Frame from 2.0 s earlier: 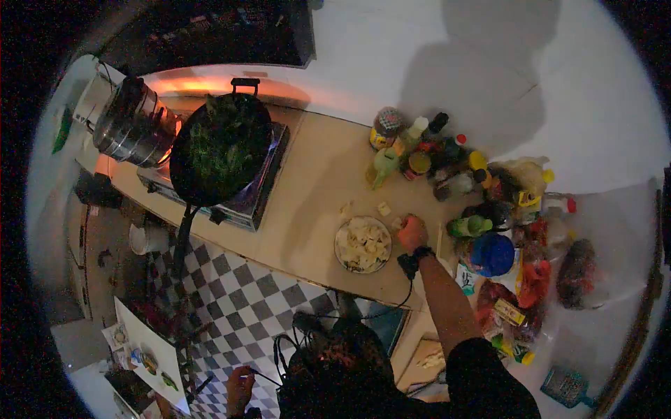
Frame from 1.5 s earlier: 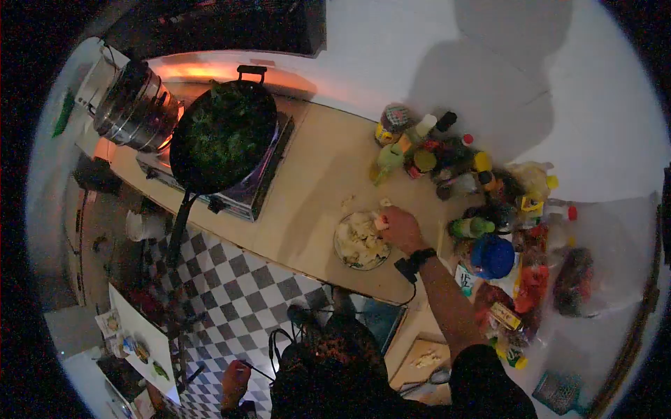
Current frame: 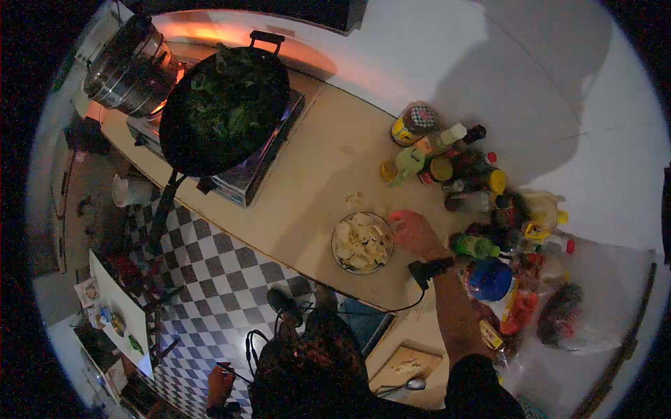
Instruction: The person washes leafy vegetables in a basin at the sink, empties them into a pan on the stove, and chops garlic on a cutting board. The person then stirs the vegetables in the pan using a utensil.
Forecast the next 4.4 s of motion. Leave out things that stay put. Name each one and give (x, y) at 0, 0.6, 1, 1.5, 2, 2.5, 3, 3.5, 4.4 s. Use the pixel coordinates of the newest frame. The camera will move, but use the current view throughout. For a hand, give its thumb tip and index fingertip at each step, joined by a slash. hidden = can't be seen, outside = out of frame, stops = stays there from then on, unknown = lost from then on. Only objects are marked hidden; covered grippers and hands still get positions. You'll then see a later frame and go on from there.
bowl of pale food slices: (363, 243) (363, 243) (363, 243) (363, 243) (363, 243) (363, 243) (363, 243) (363, 243) (355, 257)
pale food slice: (392, 216) (381, 209) (375, 219) hidden hidden hidden hidden hidden hidden
small pale food scrap: (354, 198) (354, 198) (354, 198) (349, 195) (352, 216) hidden hidden hidden hidden
left hand: (232, 373)/(227, 364) (233, 376)/(229, 369) (231, 366)/(228, 359) (231, 371)/(227, 363) (234, 370)/(232, 364) (228, 356)/(228, 350) (227, 355)/(225, 348) (220, 340)/(221, 334) (193, 292)/(192, 287)
right hand: (396, 232)/(393, 218) (388, 218)/(386, 208) (377, 220)/(381, 217) (357, 199)/(355, 194) (361, 216)/(361, 209) (405, 232)/(410, 219) (395, 234)/(398, 228) (387, 270)/(386, 271) (350, 280)/(342, 286)

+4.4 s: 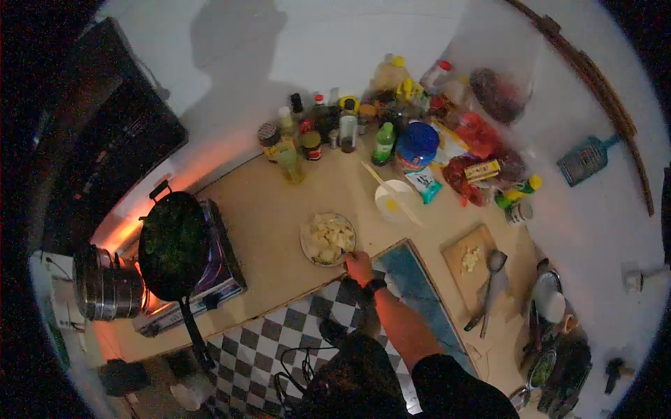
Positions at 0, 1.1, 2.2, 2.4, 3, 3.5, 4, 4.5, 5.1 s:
bowl of pale food slices: (328, 239) (436, 226) stops
metal spatula: (491, 287) (491, 287) (492, 288) (489, 283) (328, 239) (181, 262) (195, 223) (175, 214) (197, 249)
leafy green vegetables: (174, 241) (174, 241) (174, 241) (174, 241) (174, 241) (171, 243) (181, 241) (191, 246) (174, 250)
left hand: (279, 386)/(277, 386) (282, 380)/(278, 378) (290, 387)/(286, 382) (294, 396)/(290, 391) (212, 385)/(217, 373) (203, 351)/(211, 346) (198, 351)/(209, 350) (209, 349)/(216, 346) (200, 350)/(207, 345)
right hand: (343, 254)/(347, 265) (434, 246)/(430, 251) (482, 327)/(488, 328) (475, 321)/(481, 319) (370, 334)/(378, 324) (174, 285)/(177, 279) (179, 244)/(184, 235) (175, 202)/(184, 198) (198, 256)/(188, 249)

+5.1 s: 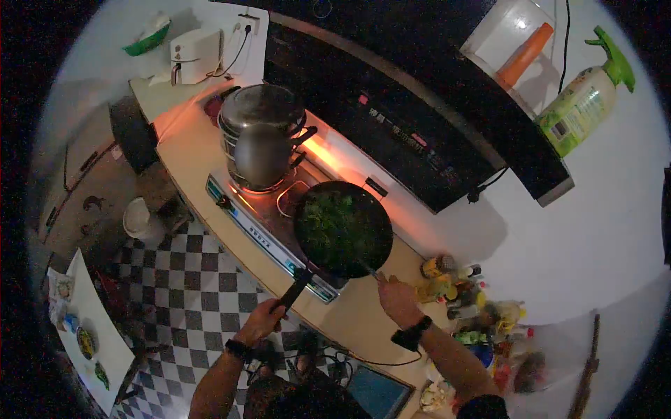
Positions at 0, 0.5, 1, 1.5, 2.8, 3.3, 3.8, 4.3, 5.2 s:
metal spatula: (367, 268) (389, 215) (369, 236) (367, 281) (389, 255) (381, 250) (366, 264) hidden hidden
leafy green vegetables: (335, 227) (333, 223) (329, 242) (340, 242) (337, 236) (342, 233) (339, 236) (313, 220) (313, 220)
left hand: (285, 309)/(286, 307) (282, 308)/(283, 305) (285, 307)/(286, 303) (285, 308)/(285, 306) (285, 308)/(284, 307) (287, 308)/(285, 307) (288, 310)/(285, 306) (257, 324)/(260, 320) outside
right hand: (387, 290)/(386, 278) (406, 227)/(408, 229) (405, 248)/(405, 250) (385, 304)/(385, 292) (385, 272)/(387, 265) (387, 270)/(389, 264) (368, 270)/(370, 266) (391, 382)/(392, 382) outside

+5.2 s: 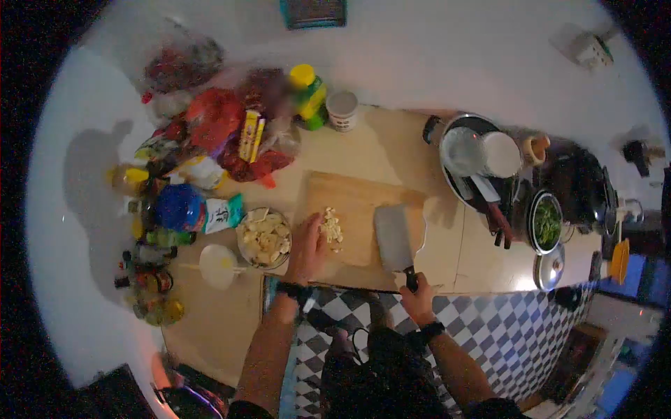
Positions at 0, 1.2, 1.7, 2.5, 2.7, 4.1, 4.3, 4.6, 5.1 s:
cleaver with black handle: (395, 243) (355, 223) (306, 233) outside outside (375, 218) (369, 243) (369, 243) hidden
chopped garlic: (331, 227) (333, 233) (307, 237) hidden hidden outside stops
left hand: (322, 238)/(319, 220) (328, 226)/(327, 205) (294, 238)/(291, 215) outside outside outside outside outside outside
right hand: (402, 285)/(408, 285) (355, 274)/(362, 273) (338, 278)/(342, 277) outside outside (386, 243)/(389, 231) (326, 269)/(323, 259) outside outside/(203, 412)

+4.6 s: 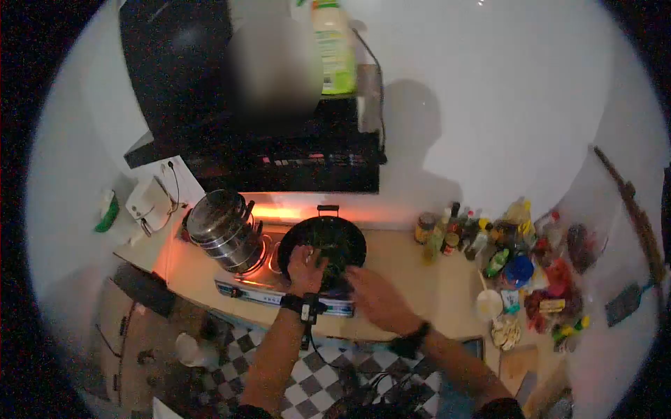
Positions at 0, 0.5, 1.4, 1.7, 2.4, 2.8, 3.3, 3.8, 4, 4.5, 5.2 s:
metal spatula: (344, 268) (354, 266) (341, 267) (346, 264) (350, 239) (361, 264) (364, 232) (351, 273) (353, 267) (337, 232) (352, 264)
black wok: (322, 255) (322, 255) (313, 252) (318, 252) (315, 253) (315, 254) (311, 254) stops
leafy green vegetables: (328, 257) (328, 257) (320, 249) (321, 251) (322, 258) (319, 261) (317, 255) (312, 262) (315, 256) stops
left hand: (316, 254)/(314, 243) (299, 313)/(301, 308) (310, 320)/(310, 328) (315, 324)/(314, 330) (314, 321)/(312, 327) (317, 323)/(316, 327) (312, 322)/(312, 328) (313, 319)/(318, 327) (313, 322)/(318, 328) (305, 321)/(312, 325) (306, 322)/(315, 328)
right hand: (361, 300)/(355, 281) (349, 284)/(362, 281) (351, 268)/(360, 269) (350, 263)/(359, 262) (364, 235)/(369, 238) (370, 270)/(371, 266) (361, 238)/(369, 235) (351, 276)/(356, 272) (358, 277)/(363, 273) (339, 230)/(345, 235) (364, 275)/(365, 268)

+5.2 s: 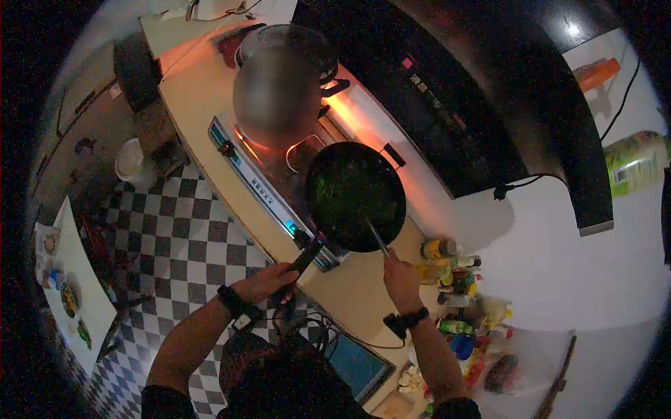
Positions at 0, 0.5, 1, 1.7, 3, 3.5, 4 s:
metal spatula: (374, 234) (374, 208) (404, 251) (410, 210) (389, 226) (393, 216) (371, 256)
right hand: (388, 268)/(393, 260) (391, 232)/(394, 223) (409, 268)/(414, 255) (423, 225)/(424, 230) (398, 249)/(403, 240) (409, 236)/(406, 235) (388, 284)/(392, 274)

